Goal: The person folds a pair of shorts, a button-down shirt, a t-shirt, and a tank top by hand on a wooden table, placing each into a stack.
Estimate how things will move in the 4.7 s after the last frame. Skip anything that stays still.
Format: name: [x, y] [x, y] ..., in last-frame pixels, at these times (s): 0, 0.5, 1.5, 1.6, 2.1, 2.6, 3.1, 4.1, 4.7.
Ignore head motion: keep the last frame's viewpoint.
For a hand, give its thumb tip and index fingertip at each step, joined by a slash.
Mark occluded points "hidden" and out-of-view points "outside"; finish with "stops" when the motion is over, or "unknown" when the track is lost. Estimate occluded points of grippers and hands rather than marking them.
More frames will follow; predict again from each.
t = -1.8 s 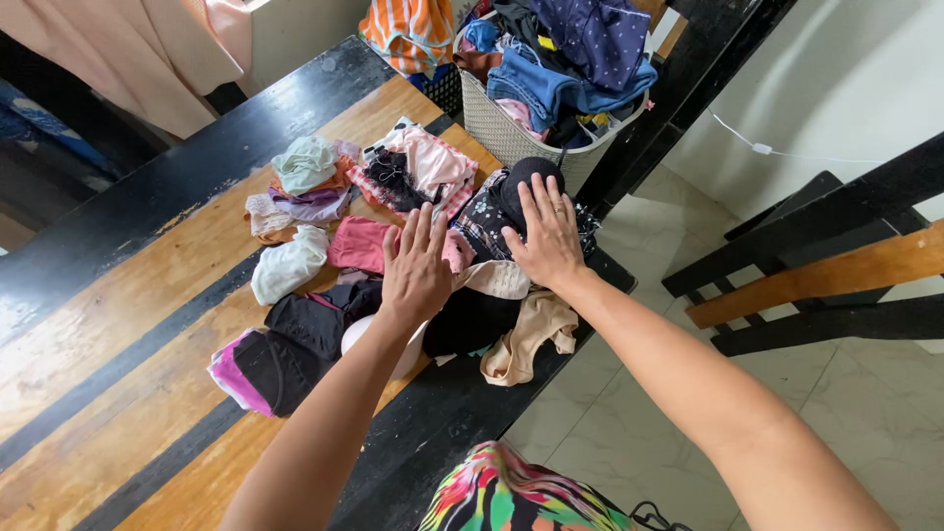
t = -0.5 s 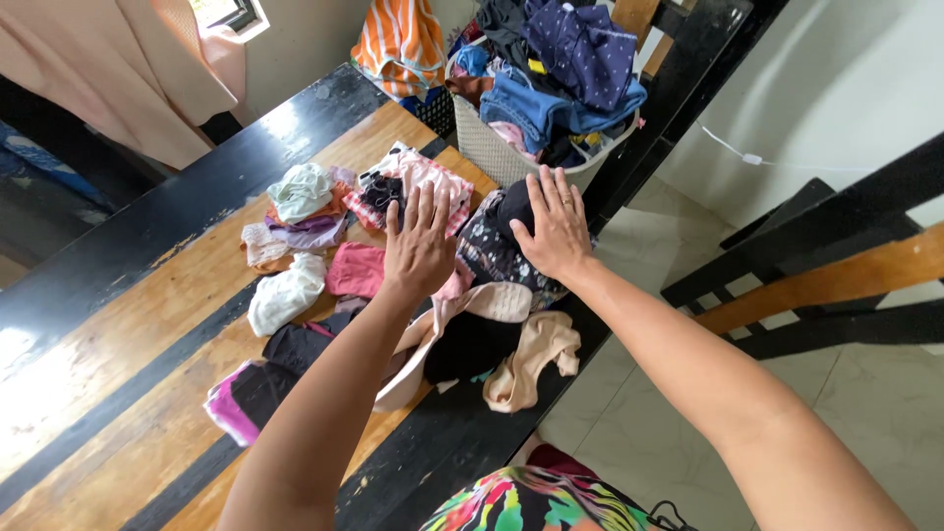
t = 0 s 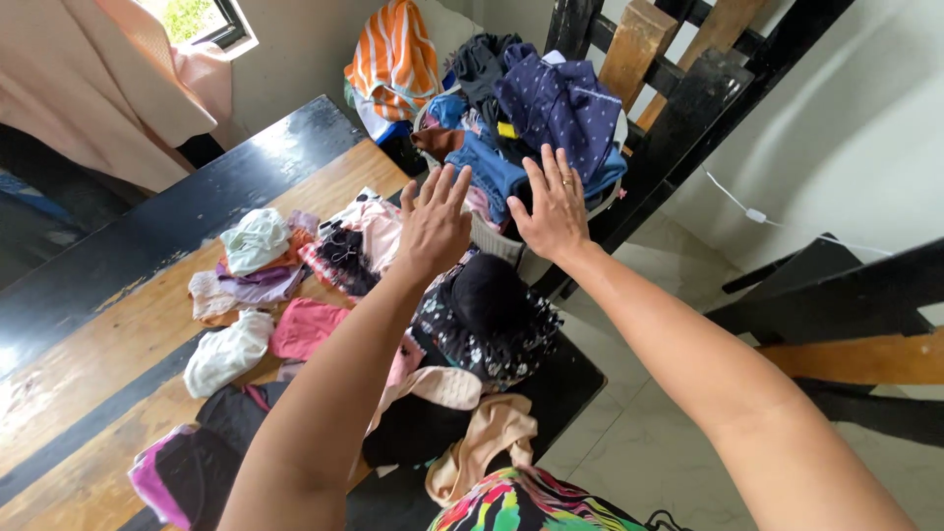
black shorts with white lettering and yellow trim: [484, 77] [484, 77] [461, 164] [461, 181] [374, 252] [127, 430] outside outside outside
bundle of black and magenta underwear: [192, 465] [192, 465] [192, 465] [192, 465] [192, 465] [192, 465] [240, 439] [326, 338] [298, 347]
left hand: [466, 218]/[464, 168] [507, 167]/[510, 147] [444, 207]/[457, 182] [448, 238]/[462, 220] [307, 293]/[329, 299] outside outside [51, 527]/[46, 526] outside
right hand: [511, 200]/[530, 155] [521, 161]/[541, 133] [501, 131]/[463, 157] [494, 132]/[447, 157] [402, 252]/[381, 255] [269, 327]/[250, 343] [254, 474]/[231, 440] [328, 395]/[318, 350] [120, 504]/[10, 489]

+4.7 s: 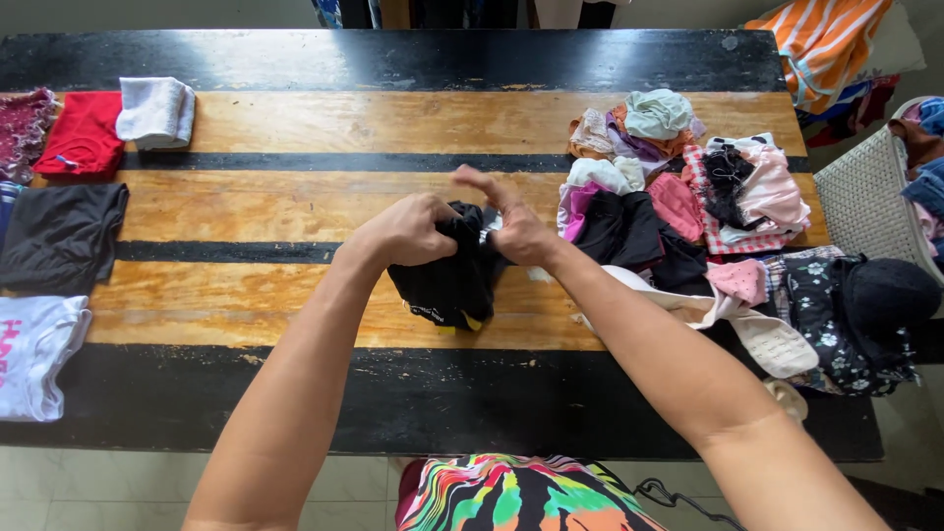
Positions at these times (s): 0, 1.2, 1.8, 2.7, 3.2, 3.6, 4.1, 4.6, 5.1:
black shorts with white lettering and yellow trim: [450, 274] [356, 237] [337, 217] [358, 254] [356, 260] [340, 249] [333, 274] [330, 278] [335, 288]
left hand: [444, 246]/[451, 240] [357, 225]/[369, 155] [295, 134]/[300, 134] [270, 217]/[284, 207] [279, 297]/[268, 287] [258, 276]/[262, 270] [235, 317]/[241, 317] [232, 296]/[240, 303] [236, 306]/[230, 299]
right hand: [488, 228]/[462, 165] [366, 218]/[350, 166] [418, 275]/[412, 264] [470, 206]/[475, 180] [443, 293]/[459, 305] [443, 236]/[449, 251] [443, 292]/[448, 302] [423, 309]/[429, 305] [434, 323]/[452, 324]

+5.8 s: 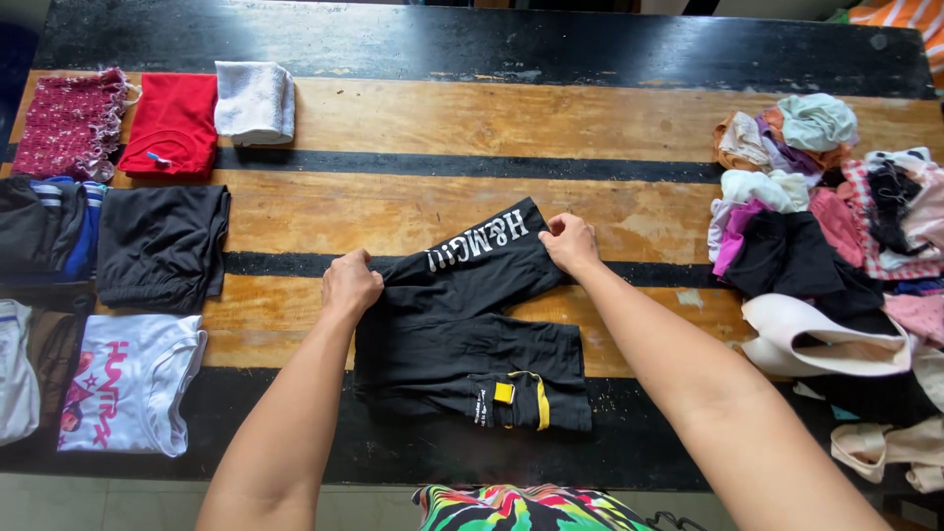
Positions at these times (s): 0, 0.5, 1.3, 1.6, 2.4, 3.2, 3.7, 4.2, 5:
black shorts with white lettering and yellow trim: [465, 322] [463, 311] [468, 309] [464, 305] [450, 292] [445, 285] [452, 286] [445, 308] [443, 284]
left hand: [375, 272]/[367, 261] [345, 269]/[334, 260] [349, 252]/[333, 252] [331, 245]/[318, 246] [349, 232]/[328, 220] [368, 312]/[340, 282] [355, 323]/[352, 317] [337, 380]/[351, 352] [336, 302]/[338, 291]
right hand: [541, 233]/[550, 228] [544, 218]/[556, 218] [567, 208]/[566, 218] [564, 210]/[569, 219] [556, 198]/[548, 192] [516, 322]/[524, 315] [545, 365]/[567, 354] [543, 403]/[562, 380] [572, 294]/[576, 287]

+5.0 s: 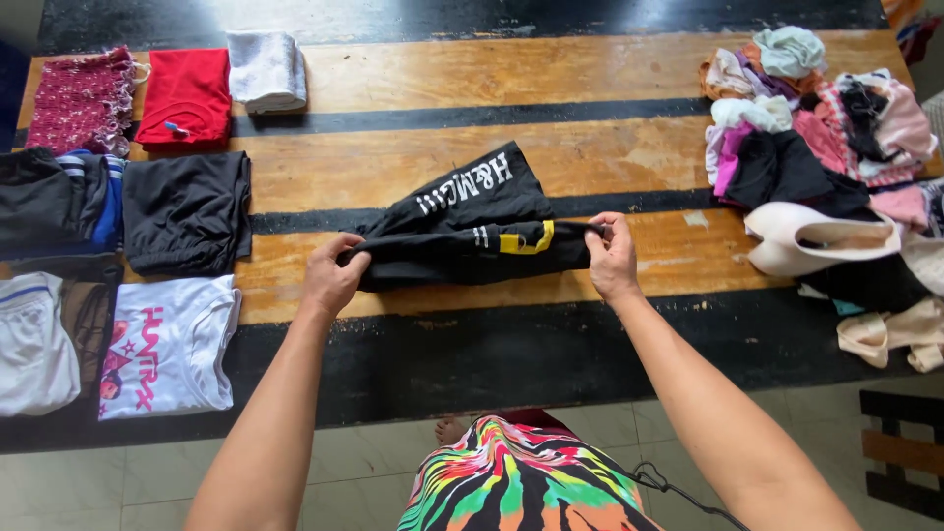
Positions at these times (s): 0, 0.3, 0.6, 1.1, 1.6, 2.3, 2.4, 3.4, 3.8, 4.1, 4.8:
black shorts with white lettering and yellow trim: [466, 233] [455, 215] [447, 223] [450, 226] [466, 228] [462, 258] [462, 259] [459, 201] stops
left hand: [366, 257]/[366, 247] [356, 220]/[339, 211] [347, 212]/[332, 211] [371, 237]/[379, 213] [434, 294]/[412, 273] [441, 374]/[458, 325] [438, 369]/[459, 328] [436, 164]/[444, 144] [445, 173]/[452, 147] [458, 198]/[463, 161] [465, 214]/[459, 175]
right hand: [586, 234]/[589, 227] [557, 156]/[568, 142] [527, 162]/[537, 151] [529, 218]/[540, 195] [524, 219]/[549, 209] [485, 240]/[482, 230] [487, 245]/[480, 234] [488, 227]/[503, 245] [491, 213]/[516, 198] [482, 212]/[474, 172] [484, 224]/[477, 186]

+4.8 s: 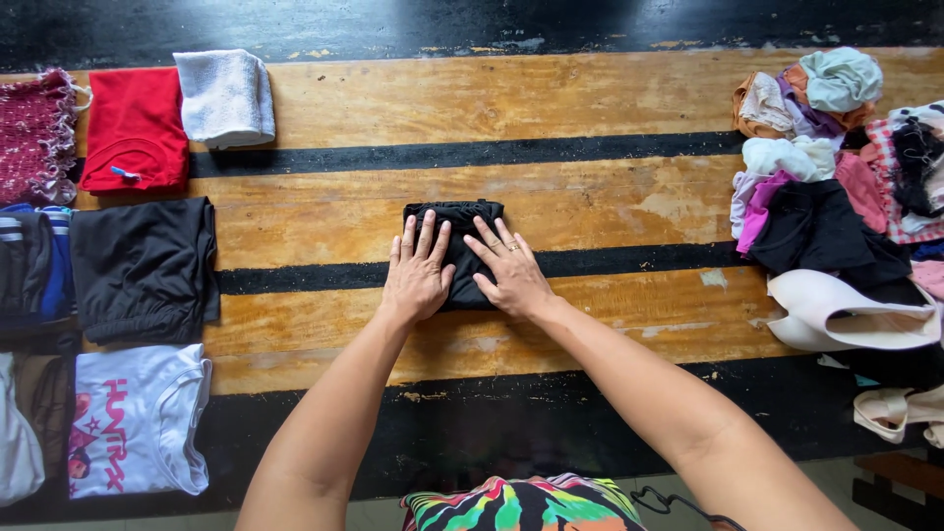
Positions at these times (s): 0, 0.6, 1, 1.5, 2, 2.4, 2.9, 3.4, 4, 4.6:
black shorts with white lettering and yellow trim: [456, 255] [463, 312] [438, 323] [369, 321] [361, 337] [354, 360] [327, 372] [319, 330] [224, 317] outside
left hand: [455, 267]/[448, 222] [453, 334]/[412, 277] [426, 338]/[372, 250] [357, 327]/[352, 303] [335, 373]/[356, 367] [298, 373]/[318, 361] [299, 412]/[309, 399] [283, 374]/[278, 321] [191, 354]/[170, 300] outside
right hand: [476, 278]/[469, 236] [464, 301]/[475, 284] [444, 316]/[431, 282] [427, 288]/[455, 266] [377, 347]/[389, 348] [380, 377]/[382, 372] [371, 382]/[380, 366] [358, 338]/[378, 315] [279, 321]/[292, 316] [17, 400]/[22, 342]

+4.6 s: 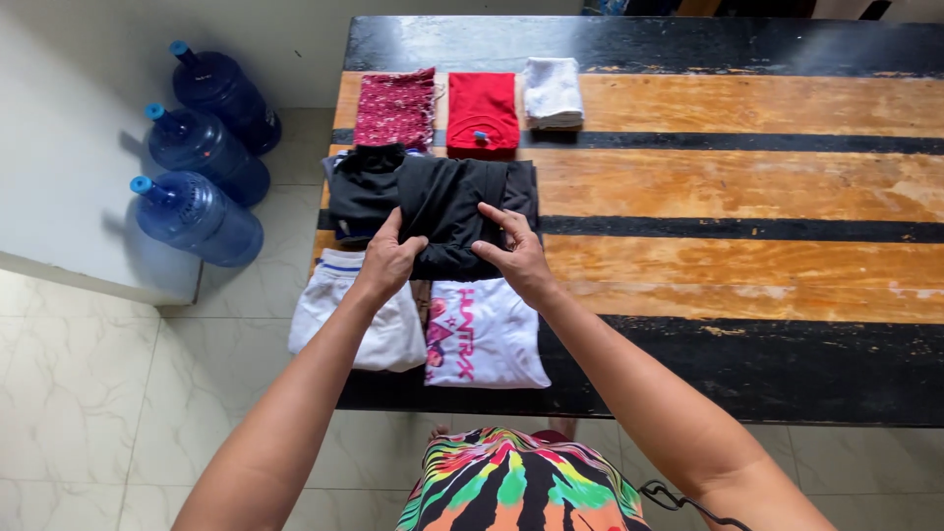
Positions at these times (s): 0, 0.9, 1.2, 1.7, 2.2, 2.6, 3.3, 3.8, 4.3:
black shorts with white lettering and yellow trim: [451, 217] [363, 305] [352, 309] [352, 309] [352, 309] [352, 309] [352, 309] hidden hidden
left hand: [422, 238]/[422, 202] [338, 319]/[308, 275] [362, 307]/[355, 263] [371, 317]/[368, 275] [365, 273]/[348, 226] [457, 256]/[442, 203] [704, 271]/[712, 206] [844, 295]/[875, 228] [933, 301]/outside
right hand: [475, 247]/[480, 208] [381, 331]/[406, 288] [361, 316]/[357, 270] [370, 327]/[381, 276] [404, 291]/[420, 236] [540, 280]/[570, 229] [798, 308]/[852, 261] [914, 335]/outside outside

